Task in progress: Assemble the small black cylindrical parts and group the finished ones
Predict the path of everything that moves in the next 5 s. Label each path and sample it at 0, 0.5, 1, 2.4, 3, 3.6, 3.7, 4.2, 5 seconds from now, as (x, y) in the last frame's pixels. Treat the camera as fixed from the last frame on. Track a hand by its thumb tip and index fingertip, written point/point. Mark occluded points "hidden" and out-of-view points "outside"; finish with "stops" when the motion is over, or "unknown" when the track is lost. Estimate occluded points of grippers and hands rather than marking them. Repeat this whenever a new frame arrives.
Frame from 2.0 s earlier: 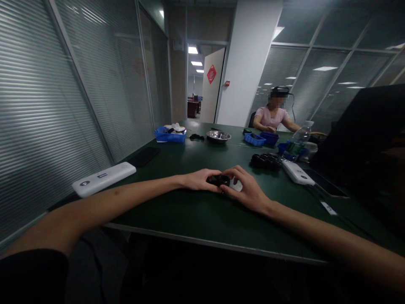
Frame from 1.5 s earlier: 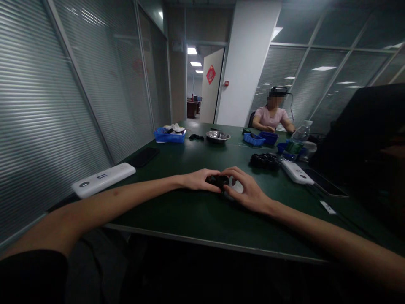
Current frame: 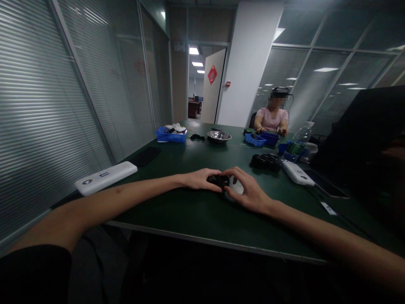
right hand: (226, 188)/(222, 177) (225, 189)/(221, 177) (225, 188)/(218, 177) (226, 187)/(215, 181) (222, 185)/(215, 179) (222, 182)/(218, 180) (223, 185)/(215, 182) stops

